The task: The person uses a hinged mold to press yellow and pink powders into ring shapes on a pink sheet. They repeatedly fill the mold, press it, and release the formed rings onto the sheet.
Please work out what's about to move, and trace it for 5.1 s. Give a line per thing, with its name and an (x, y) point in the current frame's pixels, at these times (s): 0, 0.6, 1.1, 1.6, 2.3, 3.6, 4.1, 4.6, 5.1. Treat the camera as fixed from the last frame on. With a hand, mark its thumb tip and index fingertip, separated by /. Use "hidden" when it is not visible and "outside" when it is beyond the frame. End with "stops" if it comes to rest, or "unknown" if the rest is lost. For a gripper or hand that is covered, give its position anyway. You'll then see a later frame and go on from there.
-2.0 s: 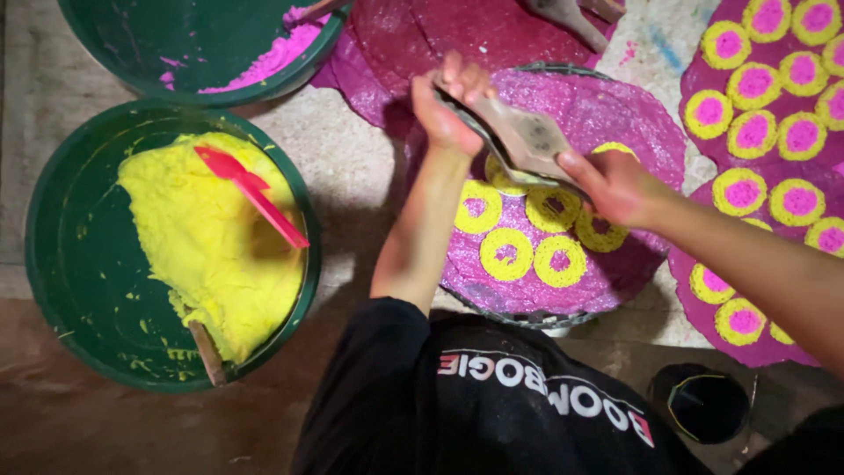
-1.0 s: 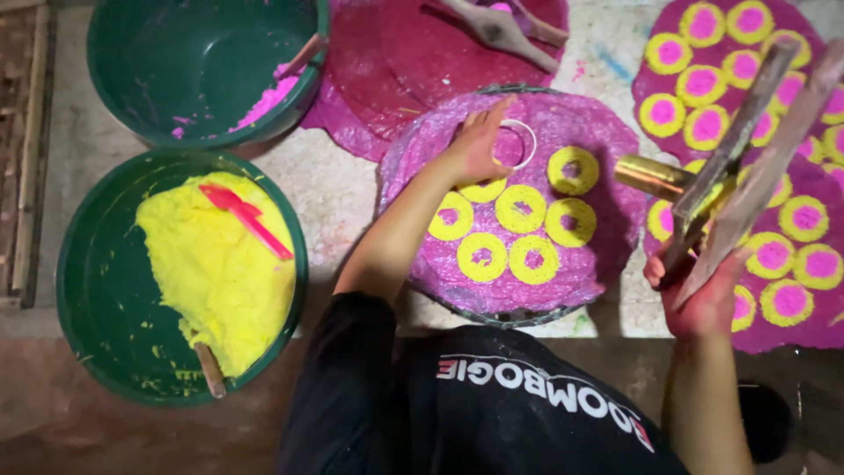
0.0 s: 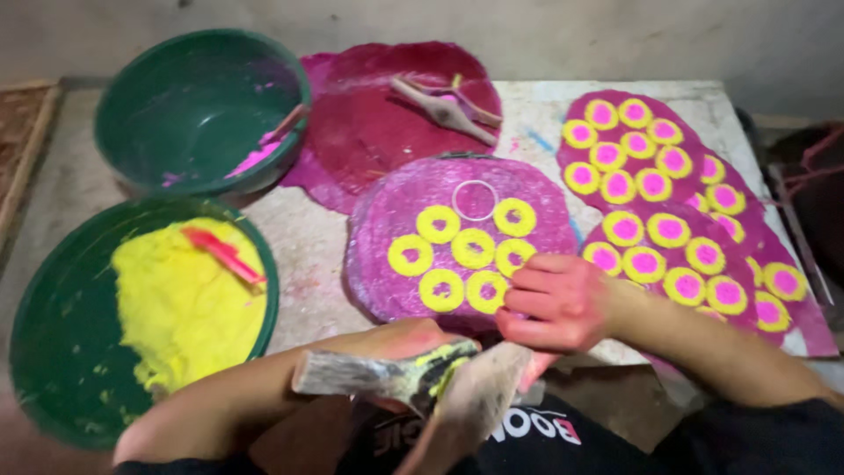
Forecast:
wooden and brass press for yellow dough: (455, 383) outside outside (23, 423) (18, 415) (61, 401) (39, 378) outside (282, 332)
wooden-handled spatula: (158, 393) (158, 393) (158, 393) (167, 318) (258, 370) (108, 385) (187, 322) (217, 390) (165, 382)
left hand: (445, 401)/(480, 371) outside (58, 436)/(40, 429) (73, 413)/(15, 421) (71, 404)/outside (108, 405)/(64, 390) (94, 385)/(43, 375) (42, 364)/outside (288, 371)/(300, 328)
right hand: (509, 393)/(502, 320) (352, 470)/(364, 420) (145, 395)/(150, 377) (162, 316)/(199, 305) (276, 365)/(262, 367) (172, 375)/(140, 355) (225, 340)/(216, 322) (247, 393)/(224, 383) (285, 295)/(271, 201)

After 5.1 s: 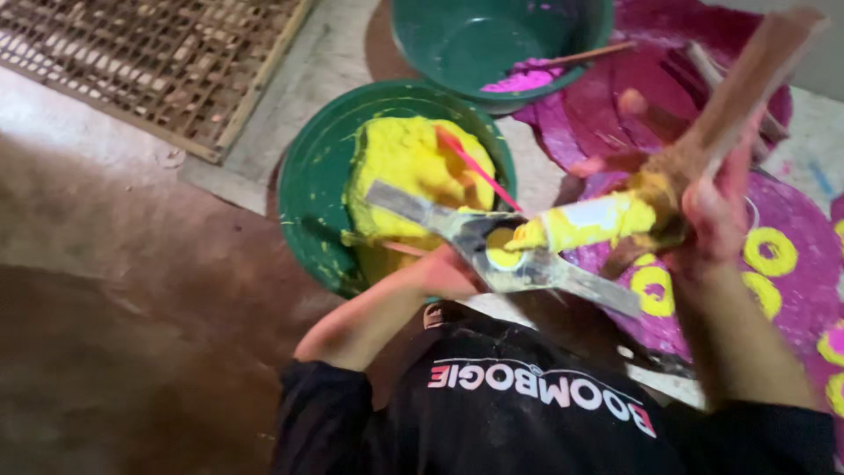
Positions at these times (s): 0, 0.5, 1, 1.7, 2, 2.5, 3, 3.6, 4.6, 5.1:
wooden and brass press for yellow dough: (561, 237) (624, 281) (794, 289) outside (803, 276) (695, 290) (699, 242) (693, 235) (840, 295) outside
thin white ring mold: (746, 215) (746, 215) (746, 215) (746, 215) (746, 215) (746, 215) (746, 215) (746, 215) (647, 243) (645, 281)
round tray with pink sheets: (725, 264) (725, 264) (663, 236) (667, 261) (671, 252) (718, 217) stops
left hand: (514, 274)/(530, 241) (601, 313)/(636, 274) (638, 156)/(649, 139) (555, 240)/(539, 219) (574, 263)/(554, 226) (634, 193)/(693, 173) (631, 144)/(644, 144) (622, 144)/(642, 148) (624, 276)/(683, 216) (610, 293)/(689, 251)
right hand: (693, 206)/(680, 98) (659, 312)/(678, 257) (728, 374)/(751, 322) (750, 350)/(771, 308) (754, 354)/(747, 308) (758, 344)/(672, 354) (760, 277)/(718, 321) (737, 266)/(715, 307) outside/(801, 341) outside/(813, 384)

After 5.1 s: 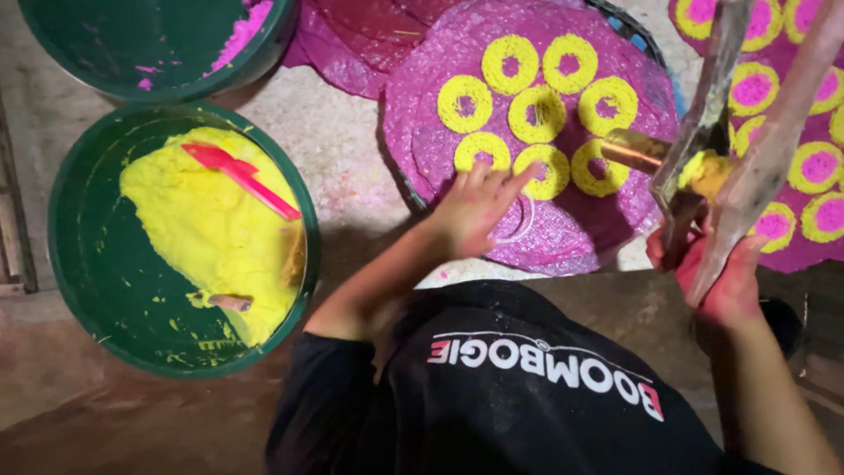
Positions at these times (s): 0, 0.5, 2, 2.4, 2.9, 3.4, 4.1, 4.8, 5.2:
wooden and brass press for yellow dough: (719, 174) (661, 177) (468, 160) (501, 171) (657, 143) (706, 179) (459, 358) outside (2, 460)
thin white ring mold: (506, 215) (458, 200) (458, 200) (458, 200) (461, 200) (502, 236) (506, 248) stops
left hand: (486, 235)/(534, 157) (433, 204)/(389, 163) (354, 103)/(371, 119) (385, 131)/(404, 132) (487, 224)/(438, 163) (516, 268)/(492, 200) (465, 352)/(486, 304) (252, 471)/(259, 442) outside/(82, 458)
right hand: (777, 238)/(694, 227) (728, 237)/(637, 237) (506, 165)/(519, 174) (552, 166)/(575, 191) (717, 180)/(641, 203) (750, 236)/(661, 242) (525, 401)/(526, 326) outside outside

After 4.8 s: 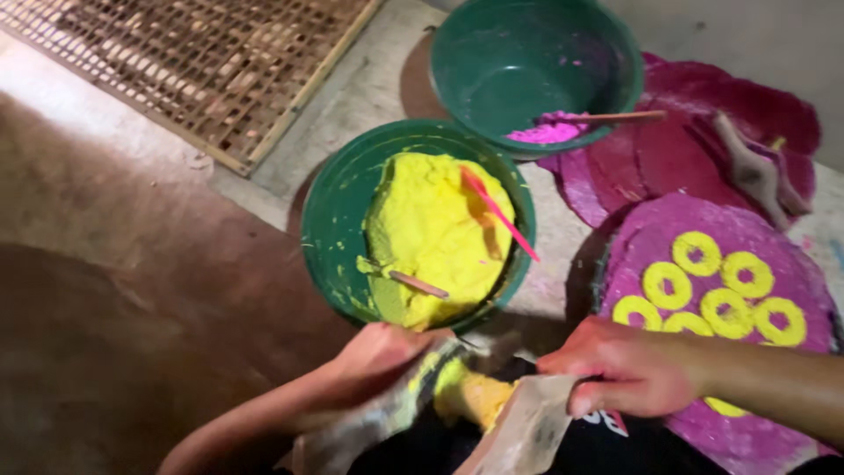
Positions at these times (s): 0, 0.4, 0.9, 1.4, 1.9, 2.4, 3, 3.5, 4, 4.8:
wooden and brass press for yellow dough: (475, 402) (327, 218) (272, 207) (271, 202) (294, 216) (387, 237) (387, 245) (375, 233) (341, 198) (283, 157)
wooden-handled spatula: (413, 282) (413, 282) (378, 242) (397, 245) (422, 249) (415, 251) (405, 254) (390, 242) (385, 206) (417, 288)
left hand: (431, 363)/(443, 347) (313, 295)/(349, 258) (297, 212)/(253, 190) (302, 214)/(261, 194) (292, 221)/(270, 190) (415, 252)/(399, 215) (399, 256)/(385, 211) (400, 252)/(374, 194) (353, 215)/(330, 190) (317, 191)/(259, 154)
right hand: (579, 416)/(577, 397) (420, 138)/(394, 123) (390, 242)/(399, 242) (376, 214)/(385, 214) (454, 237)/(443, 237) (437, 254)/(429, 240) (427, 269)/(418, 258) (424, 263)/(405, 243) (411, 240)/(393, 209) (437, 300)/(417, 280)

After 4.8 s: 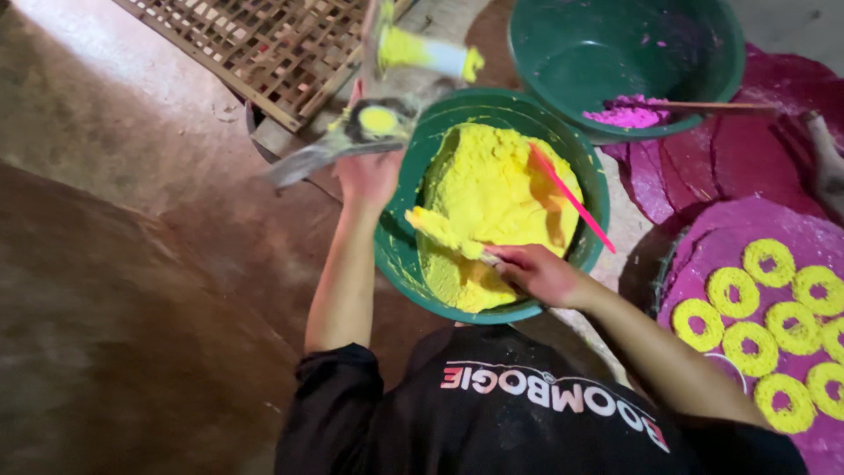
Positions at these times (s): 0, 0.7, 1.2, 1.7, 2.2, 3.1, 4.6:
wooden and brass press for yellow dough: (378, 95) outside (833, 327) outside (840, 258) (765, 222) outside
thin white ring mold: (723, 373) (723, 373) (723, 373) (723, 373) (723, 373) (723, 373) (677, 262)
wooden-handled spatula: (481, 253) (464, 192) stops
round tray with pink sheets: (772, 323) (772, 323) (772, 323) (707, 289) (742, 293) (761, 266) (761, 266)
left hand: (404, 137)/(356, 88) (649, 335)/(674, 321) (666, 371)/(686, 342) (590, 308)/(571, 264) (662, 215)/(666, 195) (628, 162)/(644, 167) (639, 296)/(661, 230)
right hand: (499, 268)/(481, 245) (825, 374)/outside (743, 390)/(768, 310) (818, 417)/(790, 352) (818, 384)/(713, 355) (737, 303)/(708, 323) outside/(826, 362)

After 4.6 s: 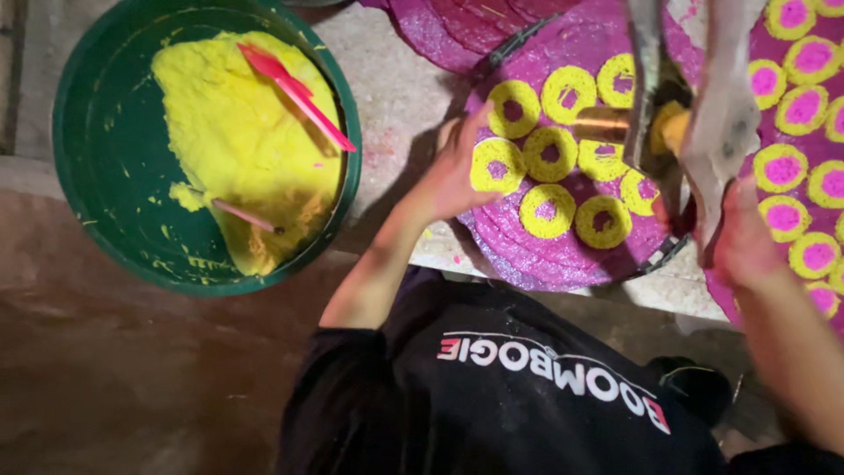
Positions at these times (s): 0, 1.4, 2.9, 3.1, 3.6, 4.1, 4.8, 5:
wooden and brass press for yellow dough: (686, 132) outside stops
wooden and brass press for pink dough: hidden outside (500, 118) (491, 126) (520, 89) (511, 85) (556, 107) (553, 111)
thin white ring mold: (496, 168) (397, 198) (382, 186) stops
left hand: (498, 190)/(485, 110) (424, 215)/(374, 171) (395, 46)/(425, 63) (395, 51)/(422, 70) outside/(435, 7) (416, 4)/(434, 20) (475, 24)/(491, 45) (473, 31)/(486, 51)
right hand: (757, 183)/(680, 174) outside (544, 151)/(546, 177) (532, 155)/(533, 186) (571, 118)/(554, 158) (550, 108)/(546, 135) (584, 144)/(577, 157) (580, 142)/(571, 161)

